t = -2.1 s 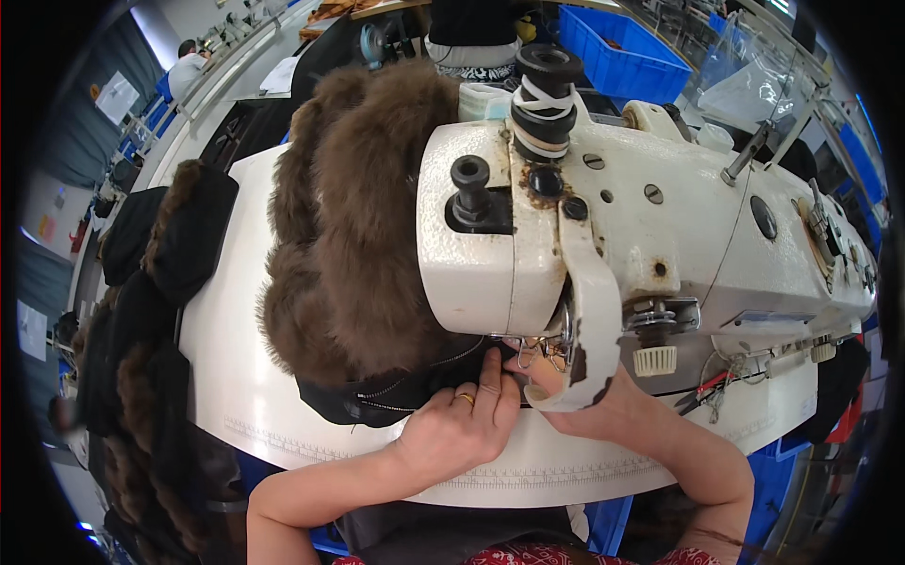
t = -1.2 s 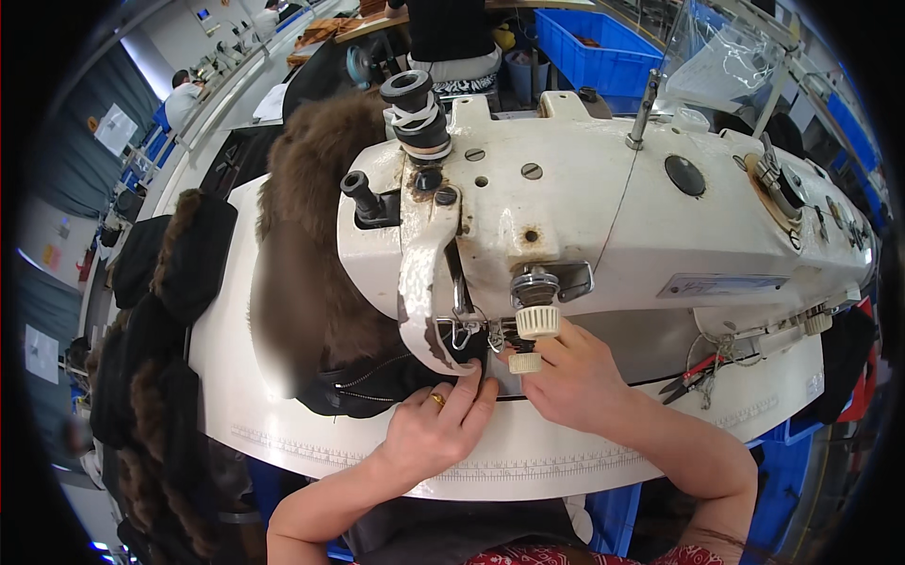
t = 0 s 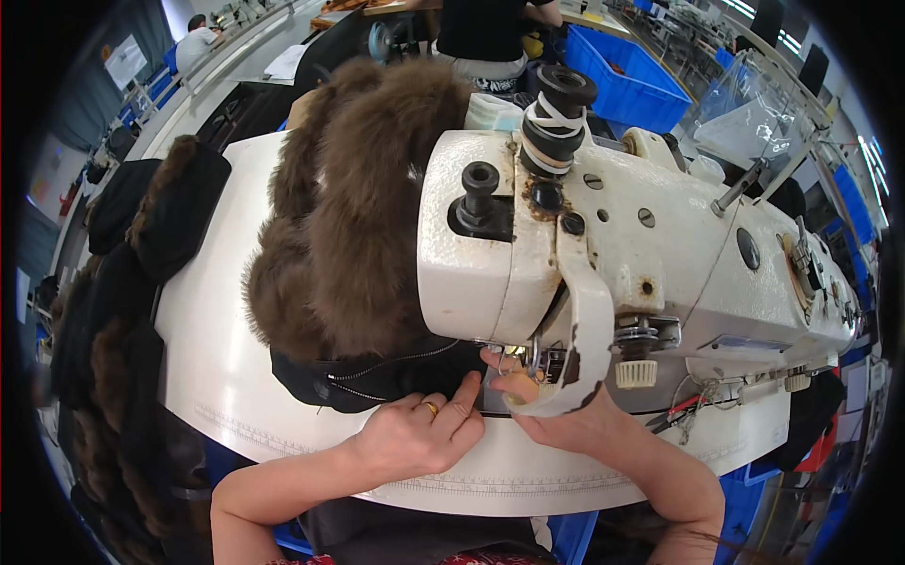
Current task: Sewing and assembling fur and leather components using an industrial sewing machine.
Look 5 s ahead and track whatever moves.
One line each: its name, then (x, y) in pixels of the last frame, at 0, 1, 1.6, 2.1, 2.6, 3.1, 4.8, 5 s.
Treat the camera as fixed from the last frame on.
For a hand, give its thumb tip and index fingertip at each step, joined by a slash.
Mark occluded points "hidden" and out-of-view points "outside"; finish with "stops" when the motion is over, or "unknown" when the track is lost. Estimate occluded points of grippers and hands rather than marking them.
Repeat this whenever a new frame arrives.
black garment piece with brown fur trim: (353, 251) (353, 246) (364, 241) (334, 240) hidden hidden hidden hidden
left hand: (455, 420)/(454, 414) (464, 416)/(460, 411) (469, 410)/(477, 400) (415, 403)/(439, 395) (435, 316)/(436, 309) (453, 300)/(451, 294) unknown
right hand: (521, 396)/(509, 390) (515, 398)/(501, 389) (515, 388)/(498, 371) (450, 366)/(454, 344) (444, 327)/(459, 320) (467, 399)/(480, 387) (461, 392)/(475, 378) (461, 395)/(476, 382)

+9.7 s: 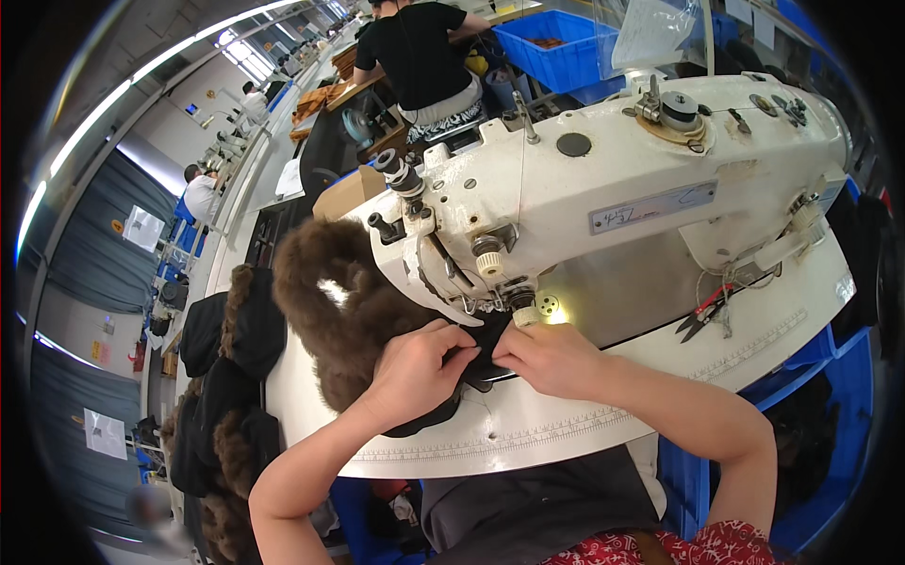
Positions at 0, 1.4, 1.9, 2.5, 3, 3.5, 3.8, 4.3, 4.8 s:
black garment piece with brown fur trim: (361, 318) (353, 319) (351, 311) (346, 281) (341, 285) (330, 297) (332, 301) (380, 309) (404, 314)
left hand: (472, 355)/(471, 343) (468, 358)/(461, 340) (473, 352)/(466, 338) (465, 348)/(471, 321) (471, 350)/(468, 343) (465, 353)/(464, 345) (476, 362)/(484, 350) (507, 393)/(507, 373) (536, 393)/(529, 375)
right hand: (504, 361)/(504, 352) (500, 394)/(500, 379) (489, 424)/(473, 379) (467, 425)/(467, 371) (469, 431)/(460, 375) (487, 435)/(480, 384) (472, 428)/(474, 385) (542, 452)/(533, 433) (554, 363)/(526, 347)

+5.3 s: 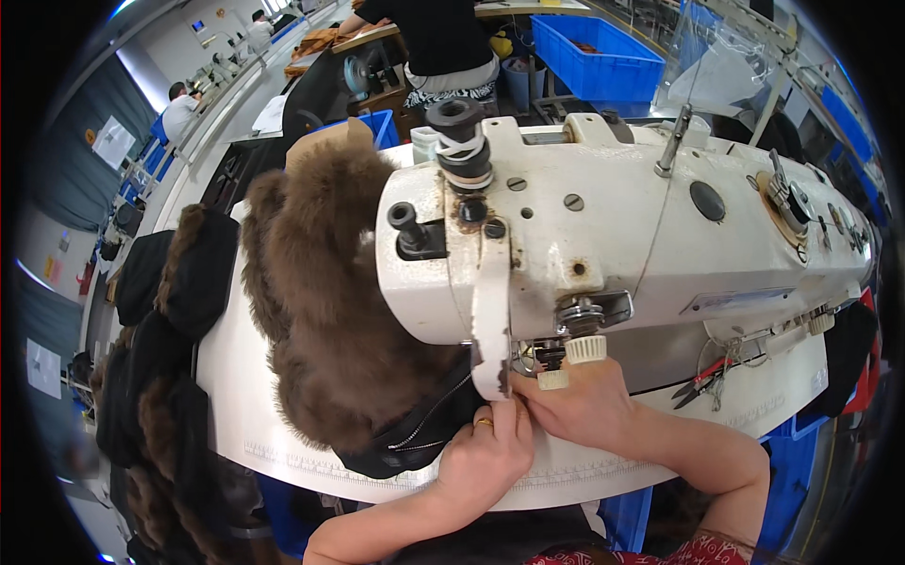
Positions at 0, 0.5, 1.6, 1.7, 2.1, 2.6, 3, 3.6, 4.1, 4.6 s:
black garment piece with brown fur trim: (346, 311) (323, 298) (294, 300) (288, 314) (290, 340) (297, 334) (287, 325) (283, 334) (283, 339) (288, 329)
left hand: (502, 425)/(501, 404) (491, 414)/(493, 394) (446, 380)/(441, 375) (436, 389)/(413, 392) (447, 416)/(431, 383) (453, 421)/(441, 414) (441, 394)/(431, 385) (442, 403)/(435, 385) (453, 401)/(441, 373) (453, 399)/(441, 383)
right hand: (531, 398)/(532, 388) (529, 388)/(540, 385) (494, 366)/(503, 357) (493, 366)/(502, 357) (490, 362)/(499, 356) (474, 375)/(474, 361) (472, 373)/(481, 355) (463, 386)/(465, 370) (466, 374)/(483, 364) (469, 376)/(476, 370)

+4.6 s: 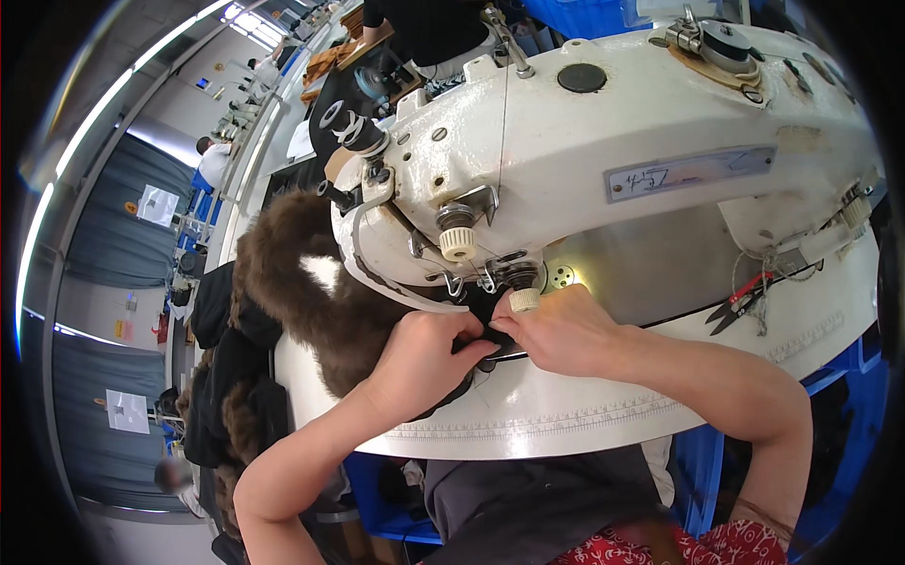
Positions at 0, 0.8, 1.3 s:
black garment piece with brown fur trim: (332, 311) (324, 312) (312, 310)
right hand: (502, 327)/(510, 321) (528, 366)/(504, 342) (528, 366)/(510, 346)

